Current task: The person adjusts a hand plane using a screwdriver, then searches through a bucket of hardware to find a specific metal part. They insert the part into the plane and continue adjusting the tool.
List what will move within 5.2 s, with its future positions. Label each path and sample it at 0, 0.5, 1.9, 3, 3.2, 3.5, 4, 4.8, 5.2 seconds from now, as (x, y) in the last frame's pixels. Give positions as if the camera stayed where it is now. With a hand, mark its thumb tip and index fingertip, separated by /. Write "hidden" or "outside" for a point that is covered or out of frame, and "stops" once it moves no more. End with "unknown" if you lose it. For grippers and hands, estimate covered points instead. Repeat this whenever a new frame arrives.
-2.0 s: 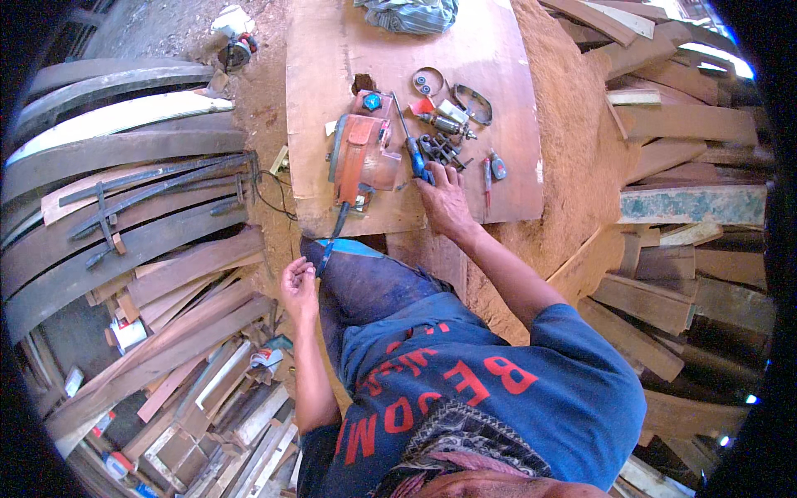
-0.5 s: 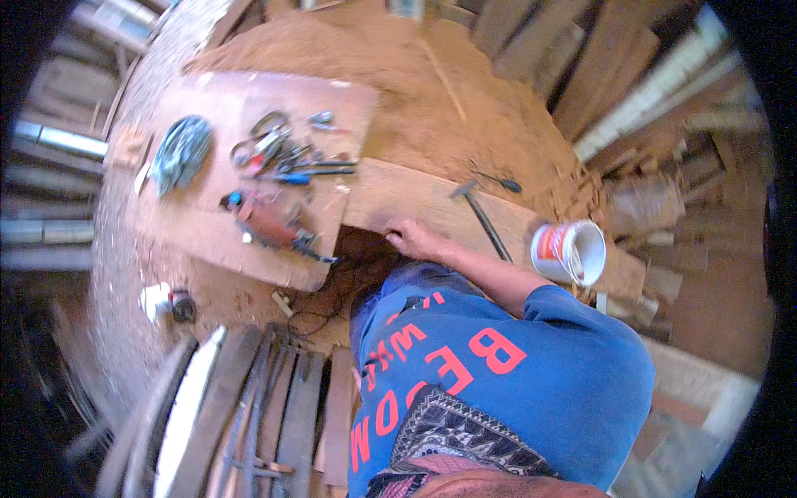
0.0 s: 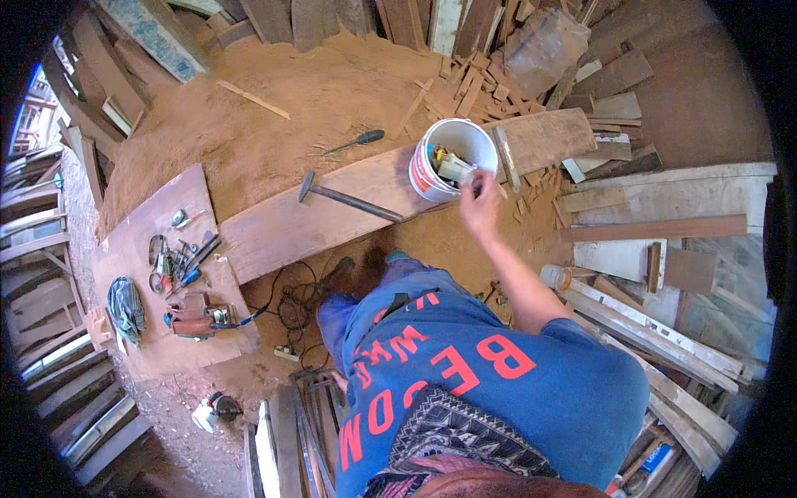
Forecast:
larger translucent plastic case: (456, 169) (456, 169) (439, 173) (469, 143) (444, 153) (439, 159) (431, 160) (432, 156) (433, 168)
smaller translucent plastic case: hidden hidden hidden hidden hidden hidden (454, 153) (465, 120) (476, 131)
left hand: (330, 358)/(346, 353) (310, 329)/(305, 324) (431, 196)/(409, 175) (430, 157)/(420, 147) (435, 163)/(423, 148) (446, 170)/(428, 147) (434, 169)/(424, 146) (451, 155)/(433, 140) (454, 171)/(443, 157)
right hand: (463, 181)/(472, 176) (476, 175)/(478, 175) (449, 180)/(434, 165) (471, 153)/(458, 134) (441, 163)/(434, 150) (442, 158)/(437, 153) (444, 171)/(433, 161) (457, 134)/(443, 139) (456, 157)/(444, 140)

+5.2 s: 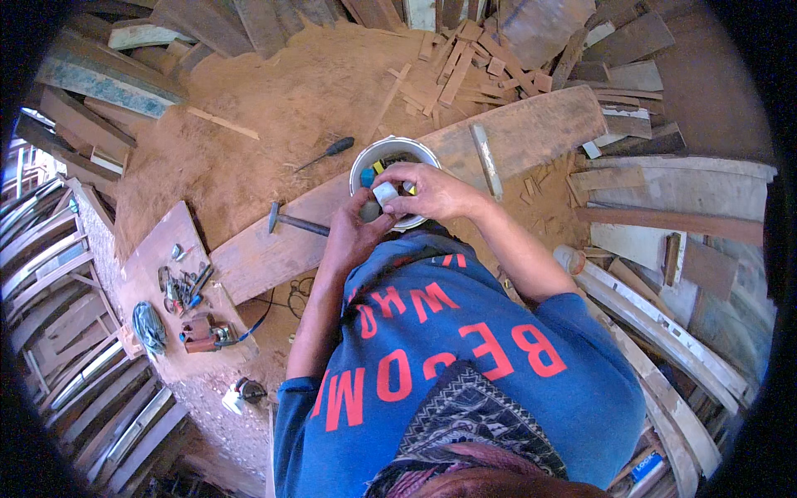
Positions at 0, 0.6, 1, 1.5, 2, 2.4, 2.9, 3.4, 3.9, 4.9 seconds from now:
larger translucent plastic case: (370, 210) (353, 219) (358, 214) (377, 225) (369, 238) (378, 227) (454, 168) stops
smaller translucent plastic case: (386, 193) (456, 151) (455, 161) (454, 160) (457, 154) (463, 159) stops
left hand: (393, 212)/(384, 193) (338, 202)/(344, 190) (336, 198)/(352, 193) (358, 203)/(366, 199) (354, 215)/(360, 208) (368, 212)/(371, 199) (418, 209)/(411, 190) (360, 253)/(361, 234) (346, 260)/(342, 243) (344, 286)/(333, 272)
right hand: (388, 202)/(377, 178) (450, 147)/(460, 140) (450, 144)/(459, 137) (456, 156)/(467, 148) (456, 159)/(463, 149) (471, 155)/(478, 146) (450, 185)/(459, 167) (469, 158)/(475, 142) (484, 145)/(482, 132) (387, 206)/(389, 206)

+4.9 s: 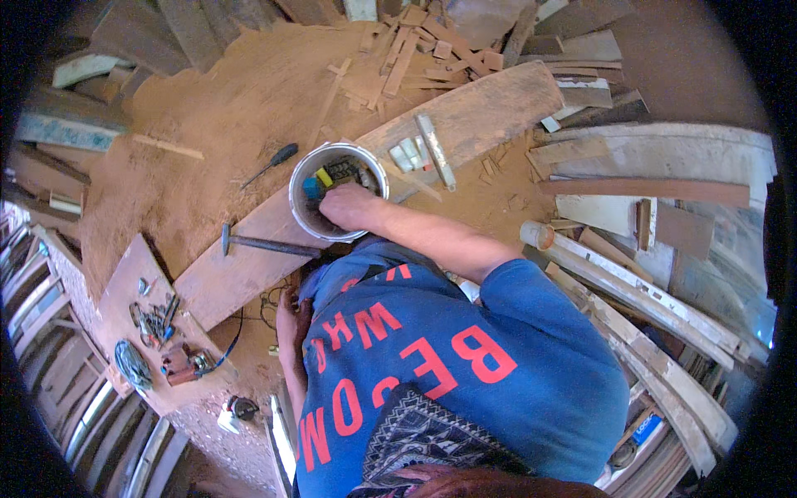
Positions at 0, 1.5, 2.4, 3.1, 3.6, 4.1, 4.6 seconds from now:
white plastic bucket: (339, 189) (339, 189) (316, 214) (301, 228) stops
wooden-handled brush: hidden (412, 170) (359, 155) hidden hidden hidden (372, 187)
blue plastic bit case: (311, 188) (311, 188) (311, 188) (311, 188) (305, 202) (324, 205) (322, 252)
left hand: (306, 300)/(293, 287) (302, 286)/(292, 274) (300, 247)/(282, 228) (289, 276)/(278, 265) (297, 289)/(285, 275) (289, 279)/(276, 265) (329, 262)/(317, 246)
right hand: (335, 214)/(337, 213) (415, 154)/(412, 147) (364, 168)/(366, 161) (320, 190)/(315, 182) (306, 212)/(307, 194) (330, 200)/(324, 190) (324, 255)/(312, 248)

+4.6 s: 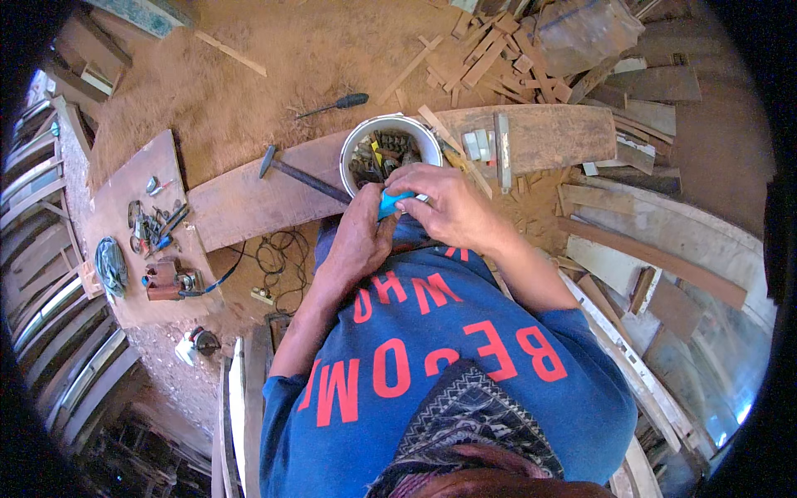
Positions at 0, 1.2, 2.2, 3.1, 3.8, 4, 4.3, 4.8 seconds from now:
blue plastic bit case: (394, 203) (408, 247) (406, 263) (281, 148) (322, 178) (344, 153) (382, 147) (430, 193)
left hand: (393, 215)/(388, 195) (428, 268)/(425, 255) (430, 287)/(429, 272) (317, 124)/(295, 124) (333, 166)/(328, 152) (362, 162)/(353, 141) (387, 164)/(381, 139) (430, 211)/(422, 191)
right hand: (404, 205)/(394, 193) (404, 264)/(408, 241) (442, 259)/(430, 249) (392, 209)/(383, 171) (373, 215)/(354, 170) (383, 183)/(366, 136) (411, 173)/(405, 122) (443, 203)/(447, 175)

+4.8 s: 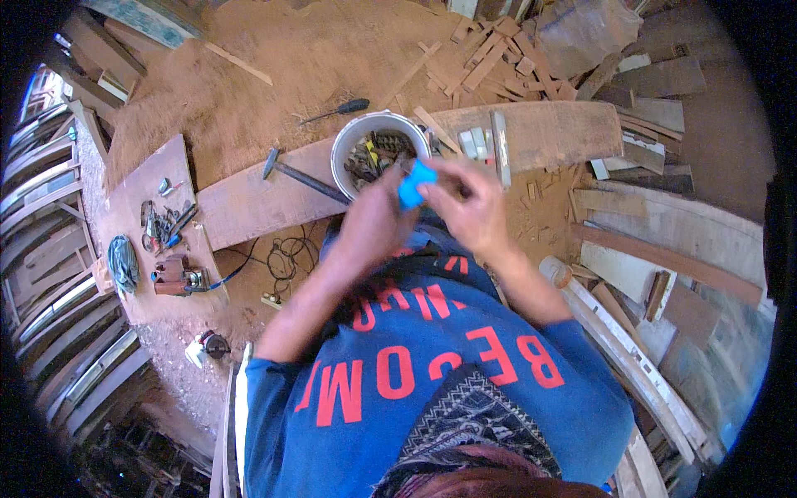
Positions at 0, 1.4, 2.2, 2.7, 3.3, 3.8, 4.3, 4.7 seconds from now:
flat dark wrench: hidden hidden hidden (400, 153) (313, 226) (319, 246) (325, 220) (337, 198)
silver metal guide bracket: hidden hidden hidden hidden hidden hidden (387, 153) (394, 168)
left hand: (417, 202)/(408, 183) (358, 187)/(337, 164) (360, 193)/(344, 172) (344, 189)/(331, 175) (317, 204)/(323, 198) (319, 225)/(324, 220) (316, 192)/(335, 191) (331, 172)/(350, 172)
right hand: (424, 190)/(427, 162) (432, 156)/(434, 144) (383, 180)/(381, 172) (416, 157)/(415, 149) (378, 183)/(372, 170) (378, 179)/(369, 167) (394, 170)/(387, 142) (404, 171)/(404, 142)

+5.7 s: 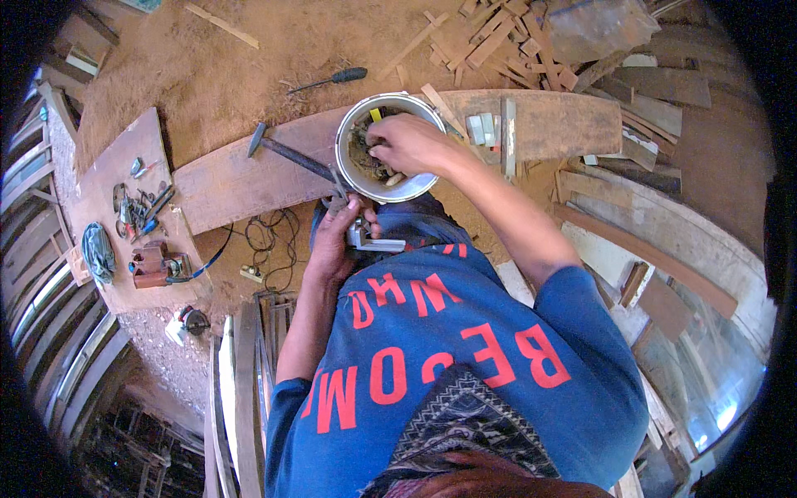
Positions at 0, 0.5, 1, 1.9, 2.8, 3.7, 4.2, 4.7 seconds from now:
flat dark wrench: (339, 204) (333, 222) (316, 211) (321, 211) (320, 218) stops
silver metal guide bracket: (371, 240) (355, 241) (344, 231) (350, 229) (354, 241) stops
small rusty metal plate: hidden hidden hidden (379, 161) (337, 215) stops
left hand: (353, 202)/(362, 199) (328, 208)/(341, 208) (319, 203)/(330, 203) (318, 200)/(335, 200) (334, 218)/(339, 212) (329, 215)/(333, 210) stops
right hand: (378, 156)/(379, 150) (384, 151)/(376, 146) (374, 158)/(364, 153) (392, 167)/(401, 156) (394, 150)/(383, 146) (401, 147)/(402, 142) (382, 144)/(381, 138) (367, 159)/(359, 154)

